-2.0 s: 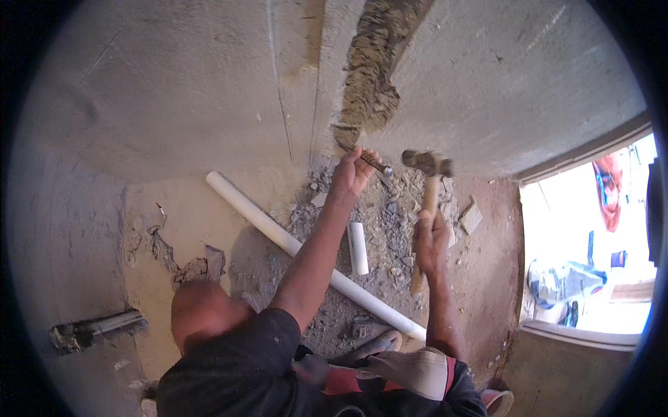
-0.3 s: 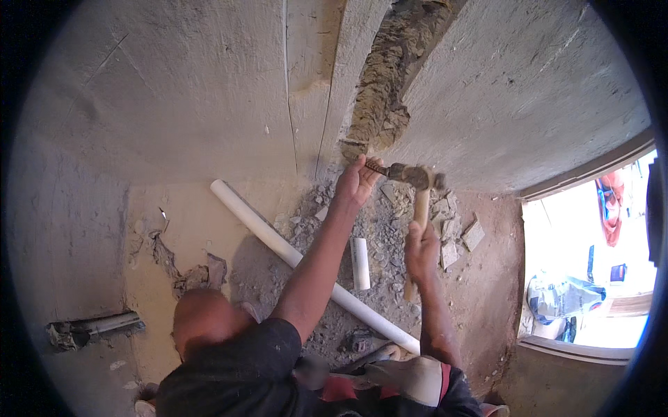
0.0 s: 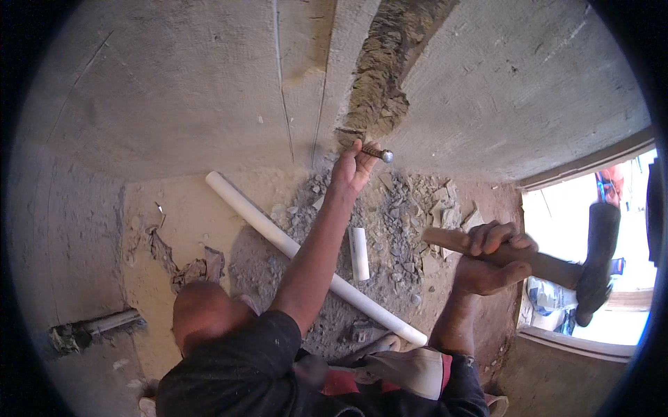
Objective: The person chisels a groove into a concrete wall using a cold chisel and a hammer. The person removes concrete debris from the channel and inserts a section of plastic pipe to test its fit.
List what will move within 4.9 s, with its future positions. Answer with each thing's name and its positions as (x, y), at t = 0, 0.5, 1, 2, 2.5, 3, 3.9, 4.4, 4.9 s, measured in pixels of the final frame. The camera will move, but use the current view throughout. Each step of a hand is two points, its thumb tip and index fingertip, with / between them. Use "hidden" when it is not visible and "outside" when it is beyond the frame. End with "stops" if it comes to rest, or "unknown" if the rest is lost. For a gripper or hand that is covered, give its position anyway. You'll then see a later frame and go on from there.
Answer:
wooden-handled ball-peen hammer: (553, 269) (549, 234) (504, 201) (414, 189) (412, 194) (495, 237) (459, 204) (458, 207) (493, 262)
ribbed steel cold chisel: (371, 150) (366, 147) (372, 151) (364, 151) (372, 153) (381, 151) (367, 176) (368, 178) (352, 181)
left hand: (356, 141)/(364, 139) (353, 139)/(360, 138) (359, 142)/(366, 142) (357, 141)/(363, 142) (363, 143)/(371, 146) (369, 141)/(375, 142) (369, 169)/(373, 173) (363, 165)/(369, 170) (346, 164)/(354, 169)
right hand: (528, 273)/(514, 234) (512, 237)/(498, 224) (479, 225)/(466, 215) (410, 208)/(412, 209) (409, 213)/(414, 213) (431, 234)/(436, 228) (440, 225)/(435, 228) (434, 232)/(435, 232) (457, 282)/(453, 254)

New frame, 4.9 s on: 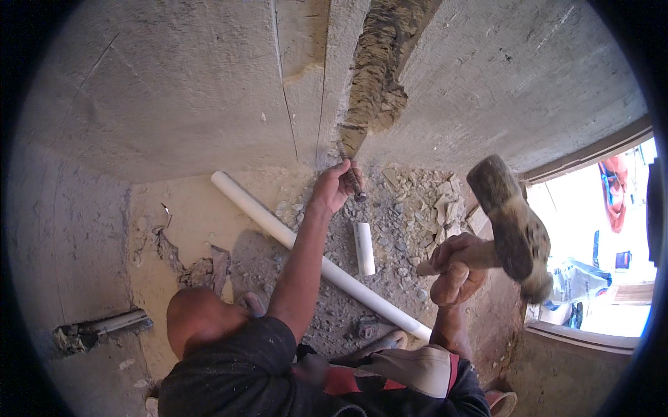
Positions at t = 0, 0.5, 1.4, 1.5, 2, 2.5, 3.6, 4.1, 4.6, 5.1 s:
wooden-handled ball-peen hammer: (493, 248) (481, 233) (413, 228) (449, 238) (397, 221) (409, 221) (527, 220) (468, 185) (427, 188) (405, 190)
ribbed steel cold chisel: (352, 177) (353, 177) (357, 174) (355, 171) (342, 173) (357, 182) (361, 148) (362, 152) (364, 157) (364, 157)
left hand: (345, 160)/(353, 165) (348, 161)/(355, 166) (348, 156)/(355, 162) (344, 153)/(352, 158) (338, 156)/(344, 158) (354, 166)/(363, 171) (348, 141)/(357, 138) (350, 143)/(356, 140) (350, 147)/(357, 145) (353, 151)/(360, 149)
right hand: (458, 269)/(453, 242) (457, 256)/(440, 251) (402, 249)/(411, 239) (422, 258)/(424, 254) (388, 242)/(397, 234) (395, 243)/(401, 245) (499, 228)/(488, 202) (451, 210)/(446, 205) (418, 214)/(422, 208) (399, 215)/(406, 215)

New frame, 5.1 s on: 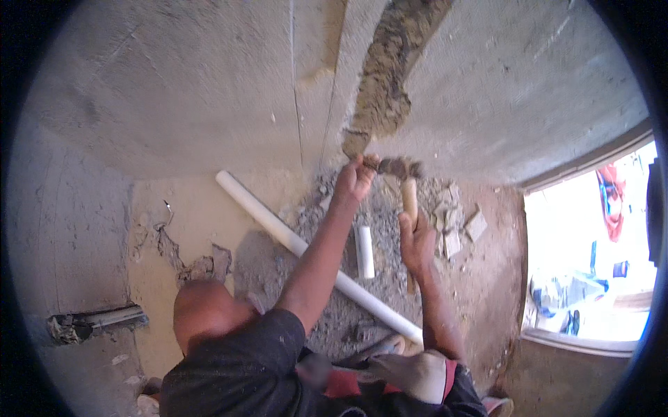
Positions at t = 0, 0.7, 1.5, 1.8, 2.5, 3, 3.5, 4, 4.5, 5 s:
wooden-handled ball-peen hammer: (408, 194) (413, 198) (415, 223) (428, 228) (469, 242) (411, 233) (489, 255) (429, 299) (407, 300) (398, 249)
ribbed steel cold chisel: (368, 163) (363, 170) (374, 194) (382, 186) (385, 182) (371, 172) (379, 181) (363, 171) (372, 167) (372, 186)
left hand: (358, 156)/(365, 154) (354, 158)/(360, 159) (381, 191)/(381, 195) (387, 181)/(388, 188) (385, 168)/(389, 171) (373, 154)/(377, 158) (378, 160)/(384, 166) (363, 148)/(373, 153) (370, 147)/(378, 154) (377, 172)/(380, 178)
right hand: (402, 218)/(409, 218) (404, 223)/(410, 221) (407, 243)/(410, 245) (419, 248)/(417, 253) (453, 266)/(446, 264) (410, 259)/(417, 248) (466, 280)/(456, 275) (406, 272)/(409, 270) (387, 285)/(398, 262) (396, 270)/(407, 260)

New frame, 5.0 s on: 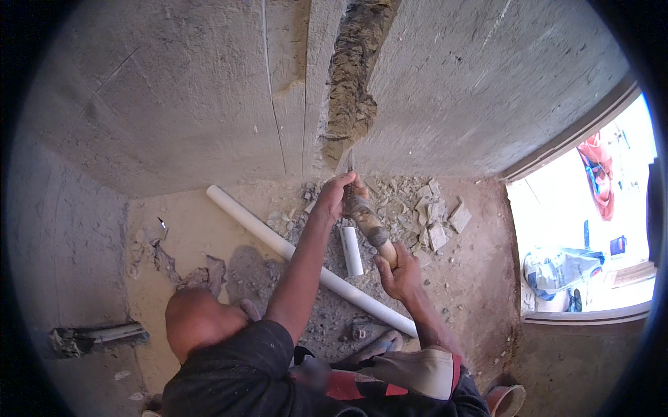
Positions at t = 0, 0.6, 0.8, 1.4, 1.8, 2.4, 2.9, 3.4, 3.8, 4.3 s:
wooden-handled ball-peen hammer: (378, 240) (468, 253) (466, 290) (434, 285) (423, 233) (402, 293) (373, 291) (364, 307) (366, 250) (377, 248)
ribbed steel cold chisel: (350, 186) (356, 184) (361, 179) (370, 178) (345, 192) (344, 181) (347, 178) stops
left hand: (352, 172)/(356, 178) (351, 165)/(362, 168) (354, 158)/(364, 160) (362, 156)/(369, 159) (341, 167)/(349, 173) (341, 156)/(349, 159) (343, 152)/(346, 160) (345, 153)/(347, 161) stops
right hand: (378, 259)/(388, 249) (434, 254)/(432, 262) (415, 259)/(418, 262) (400, 254)/(406, 255) (406, 244)/(413, 234) (381, 284)/(390, 269) (370, 279)/(380, 264) (369, 291)/(382, 276) (375, 260)/(385, 248) (382, 259)/(392, 247)

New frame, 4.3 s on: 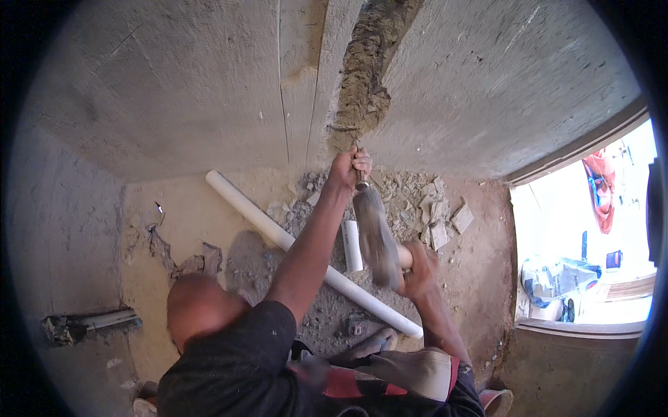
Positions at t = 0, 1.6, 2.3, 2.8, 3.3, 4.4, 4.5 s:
wooden-handled ball-peen hammer: (384, 247) (377, 254) (382, 282) (375, 270) (385, 263) (404, 292) (392, 241)
right hand: (388, 260)/(400, 248) (376, 264)/(386, 251) (379, 271)/(389, 258) (374, 268)/(384, 254) (380, 262)/(393, 250) (388, 259)/(398, 247) (390, 245)/(400, 236)

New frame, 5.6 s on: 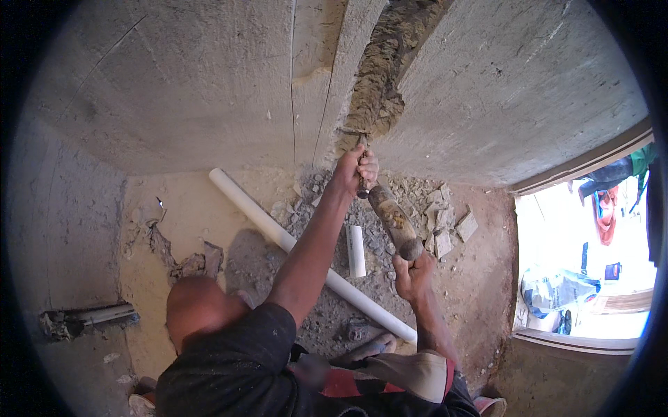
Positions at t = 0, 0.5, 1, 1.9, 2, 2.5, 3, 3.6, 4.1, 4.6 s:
wooden-handled ball-peen hammer: (401, 231) (374, 228) (374, 226) (397, 266) (409, 293) (418, 295) (405, 225) (407, 233) (425, 237) (378, 243)
ribbed steel cold chisel: (363, 168) (359, 161) (359, 161) (356, 167) (355, 165) (364, 165) (365, 179) (367, 185) (363, 189) (362, 183)
left hand: (363, 143)/(368, 153) (362, 142)/(363, 154) (360, 142)/(363, 153) (354, 140)/(358, 148) (350, 139)/(353, 146) (355, 136)/(358, 144) (357, 151)/(367, 160) (367, 161)/(373, 172) (364, 164)/(370, 175) (365, 160)/(367, 170)
right hand: (394, 256)/(400, 252) (378, 247)/(390, 240) (377, 244)/(391, 238) (389, 270)/(401, 258) (385, 266)/(394, 253) (390, 265)/(401, 253) (399, 246)/(405, 248) (402, 255)/(400, 255) (411, 259)/(413, 260) (383, 260)/(394, 257)

